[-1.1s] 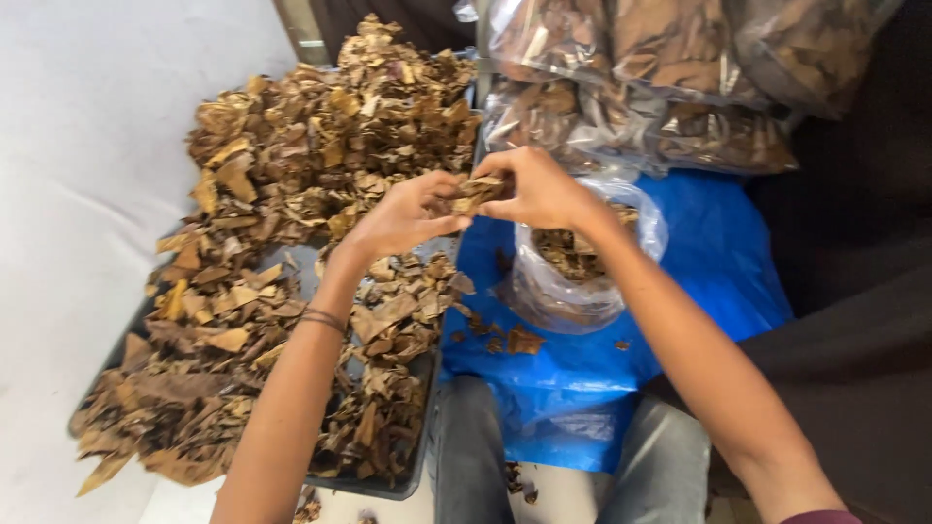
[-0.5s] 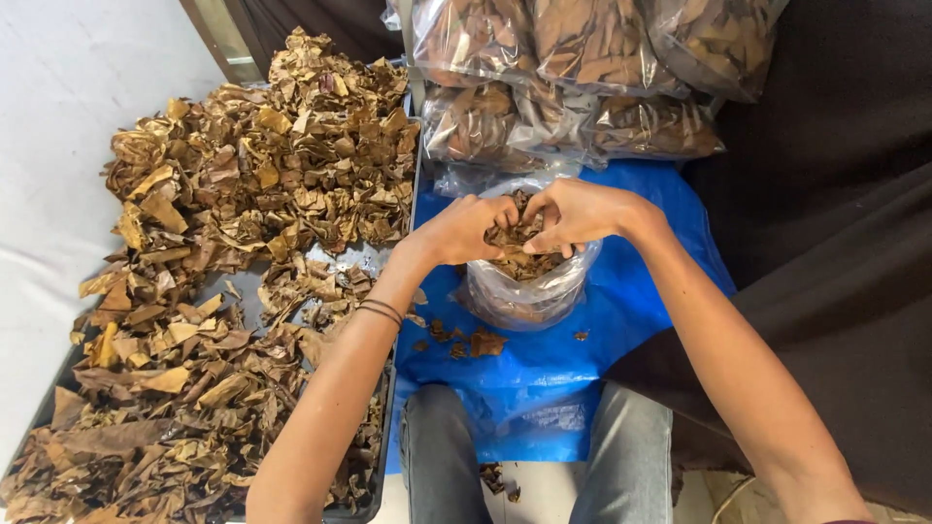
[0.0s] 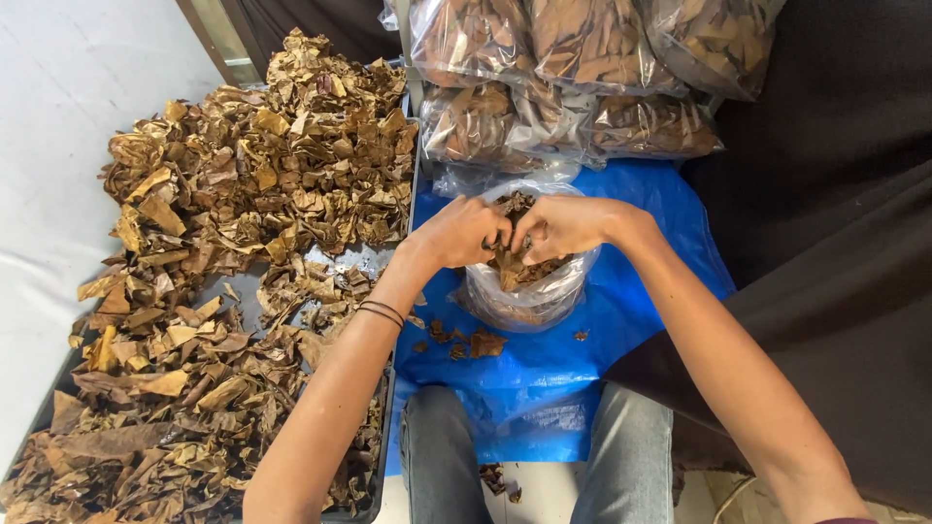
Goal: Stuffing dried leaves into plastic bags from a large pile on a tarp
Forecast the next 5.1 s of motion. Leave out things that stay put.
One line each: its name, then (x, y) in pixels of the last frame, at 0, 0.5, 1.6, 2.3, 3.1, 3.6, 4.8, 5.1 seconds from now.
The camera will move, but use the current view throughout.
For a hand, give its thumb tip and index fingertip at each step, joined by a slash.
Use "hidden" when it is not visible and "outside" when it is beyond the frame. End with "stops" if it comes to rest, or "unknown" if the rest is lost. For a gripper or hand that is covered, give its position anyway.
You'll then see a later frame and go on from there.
left hand: (492, 254)/(499, 242) (497, 255)/(498, 245) (469, 252)/(465, 220) (470, 240)/(462, 213) (471, 243)/(456, 218) (383, 250)/(366, 236) (247, 386)/(249, 368) (237, 357)/(246, 347)
right hand: (533, 260)/(522, 251) (540, 283)/(519, 283) (517, 286)/(513, 263) (524, 271)/(506, 255) (513, 258)/(505, 246) (429, 265)/(425, 254) (314, 349)/(295, 336) (306, 316)/(286, 310)

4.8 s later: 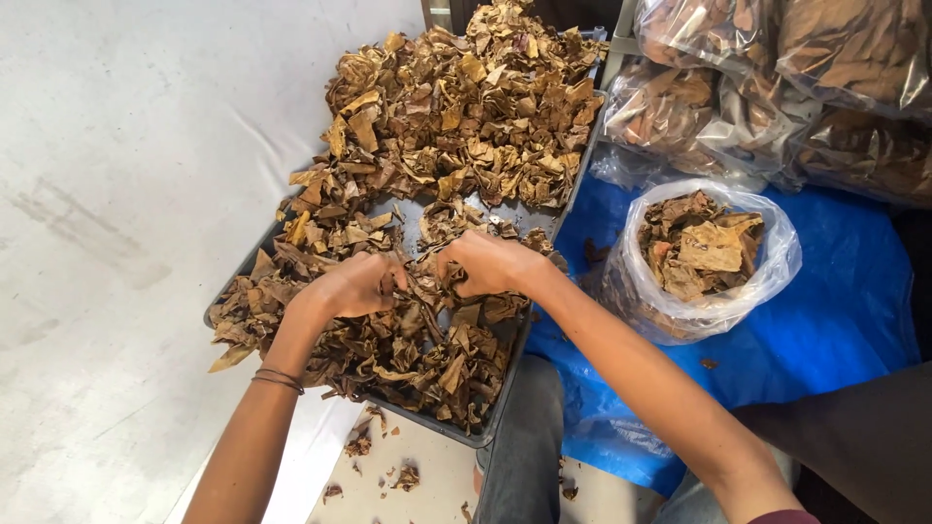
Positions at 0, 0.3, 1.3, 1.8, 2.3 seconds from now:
handful of dried brown leaves: (424, 279) (435, 265) (694, 208) (700, 225) (676, 237)
left hand: (396, 305)/(399, 290) (394, 277)/(402, 271) (657, 226)/(654, 213) (667, 237)/(665, 229) (635, 225)/(631, 217)
right hand: (461, 293)/(446, 275) (472, 261)/(454, 249) (708, 213)/(700, 191) (715, 225)/(704, 208) (687, 239)/(689, 216)

